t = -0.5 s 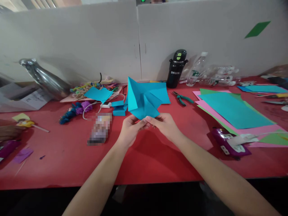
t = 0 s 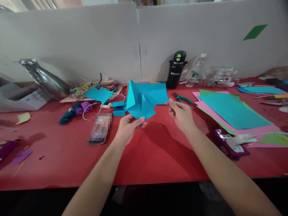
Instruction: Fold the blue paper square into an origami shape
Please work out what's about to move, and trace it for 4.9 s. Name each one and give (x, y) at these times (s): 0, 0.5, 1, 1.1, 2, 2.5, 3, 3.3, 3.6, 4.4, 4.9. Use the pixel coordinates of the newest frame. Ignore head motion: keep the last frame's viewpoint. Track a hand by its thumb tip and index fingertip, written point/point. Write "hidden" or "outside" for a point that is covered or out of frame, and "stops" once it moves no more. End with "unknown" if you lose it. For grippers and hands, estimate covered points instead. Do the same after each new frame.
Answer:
folded blue origami paper: (140, 103) (142, 103) (139, 102) (144, 104) (150, 111) (148, 115) (150, 112) stops
left hand: (146, 118)/(144, 117) (148, 119)/(146, 119) (143, 118)/(141, 117) (145, 120)/(144, 117) (149, 123)/(149, 122) (148, 122)/(148, 121) (149, 122)/(149, 122) stops
right hand: (170, 100)/(167, 107) (151, 113)/(154, 124) (170, 100)/(167, 107) (162, 107)/(159, 110) (153, 115)/(151, 114) (159, 107)/(159, 110) (150, 117)/(149, 118) (154, 112)/(152, 115) (156, 110)/(153, 113) (158, 109)/(159, 113) (153, 114)/(151, 116)

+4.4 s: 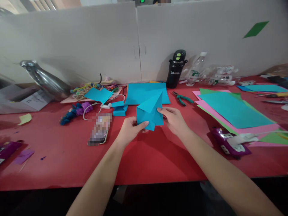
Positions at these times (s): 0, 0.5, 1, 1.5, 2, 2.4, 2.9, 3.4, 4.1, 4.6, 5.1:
folded blue origami paper: (150, 112) (151, 111) (152, 107) (155, 117) (151, 122) (153, 124) (150, 121) (150, 121) (153, 120) (154, 124) (151, 122)
left hand: (150, 122)/(149, 124) (150, 122)/(148, 124) (145, 118)/(143, 124) (135, 116)/(140, 114) (142, 118)/(137, 116) (148, 121)/(143, 116) (143, 117)/(137, 115) (142, 117)/(137, 115) (140, 116)/(139, 114) (148, 122)/(146, 117) (146, 120)/(143, 116)
right hand: (158, 108)/(159, 113) (152, 114)/(151, 116) (161, 106)/(162, 108) (161, 115)/(159, 112) (155, 117)/(150, 114) (149, 120)/(153, 117) (153, 120)/(154, 113) (154, 119)/(153, 114) (154, 119)/(151, 114) (151, 124)/(151, 113) (151, 122)/(153, 114)

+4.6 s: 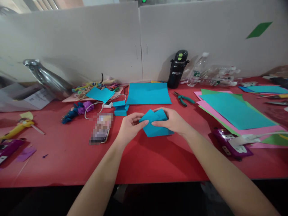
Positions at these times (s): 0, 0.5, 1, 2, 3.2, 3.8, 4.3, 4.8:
folded blue origami paper: (155, 124) (153, 122) (149, 118) (150, 118) (146, 115) (145, 114) (144, 116) (149, 118)
left hand: (149, 122)/(147, 117) (147, 120)/(144, 116) (141, 117)/(137, 114) (142, 117)/(138, 115) (145, 119)/(144, 114) (144, 117)/(143, 112) (138, 117)/(139, 114) (136, 121)/(145, 116)
right hand: (152, 124)/(153, 113) (153, 122)/(154, 114) (158, 117)/(159, 110) (158, 118)/(158, 112) (162, 108)/(162, 103) (162, 108)/(163, 104) (161, 111)/(159, 111) (161, 109)/(160, 108)

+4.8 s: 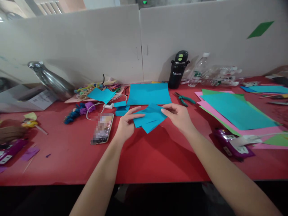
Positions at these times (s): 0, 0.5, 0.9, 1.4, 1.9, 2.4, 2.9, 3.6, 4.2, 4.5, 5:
folded blue origami paper: (150, 118) (153, 119) (152, 121) (152, 120) (147, 121) (148, 121) (147, 121) (147, 122) (143, 114) (144, 112) (151, 120)
left hand: (137, 121)/(146, 116) (146, 120)/(144, 111) (149, 122)/(147, 115) (149, 122)/(147, 116) (146, 120)/(141, 110) (148, 122)/(145, 111) (148, 119)/(145, 115) (149, 120)/(146, 116) (141, 114)/(138, 107) (140, 113)/(139, 108) (151, 121)/(151, 117)
right hand: (161, 110)/(161, 108) (163, 107)/(164, 105) (163, 108)/(164, 110) (161, 109)/(164, 111) (152, 121)/(151, 121) (152, 122)/(152, 123) (150, 124)/(151, 122) (149, 126)/(149, 124) (150, 120)/(150, 115) (152, 118)/(156, 112) (151, 122)/(153, 116)

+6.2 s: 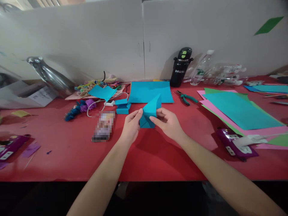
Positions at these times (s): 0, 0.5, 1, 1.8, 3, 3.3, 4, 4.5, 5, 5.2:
folded blue origami paper: (149, 113) (143, 106) (144, 108) (143, 112) (158, 138) (159, 143) (158, 142) (158, 140) stops
left hand: (143, 109)/(146, 111) (134, 105)/(135, 106) (135, 107)/(137, 107) (141, 108)/(138, 107) (147, 118)/(150, 120) (155, 129)/(154, 131) (155, 128)/(154, 131) (154, 137)/(156, 136) (155, 136)/(153, 137) (155, 134)/(152, 137)
right hand: (151, 118)/(152, 116) (152, 117)/(154, 115) (155, 113)/(159, 112) (152, 117)/(156, 116) (157, 121)/(152, 119) stops

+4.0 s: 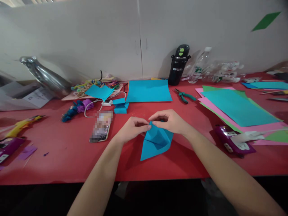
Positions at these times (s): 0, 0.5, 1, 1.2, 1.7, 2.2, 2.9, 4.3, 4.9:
folded blue origami paper: (156, 141) (156, 139) (156, 139) (156, 138) (157, 137) (153, 128) (150, 123) (150, 125) (149, 119)
left hand: (153, 128)/(152, 130) (152, 137)/(154, 135) (153, 135)/(151, 136) (153, 133)/(150, 137) (154, 136)/(154, 135) (150, 121)/(151, 123) (145, 115)/(144, 115) (144, 113)/(145, 116) (139, 109)/(142, 113)
right hand: (153, 123)/(149, 121) (155, 122)/(151, 119) (154, 122)/(151, 119) (154, 122)/(151, 120) (154, 122)/(152, 120) (154, 116)/(153, 113) (152, 119)/(146, 116) (147, 123)/(143, 119) (152, 113)/(160, 105)

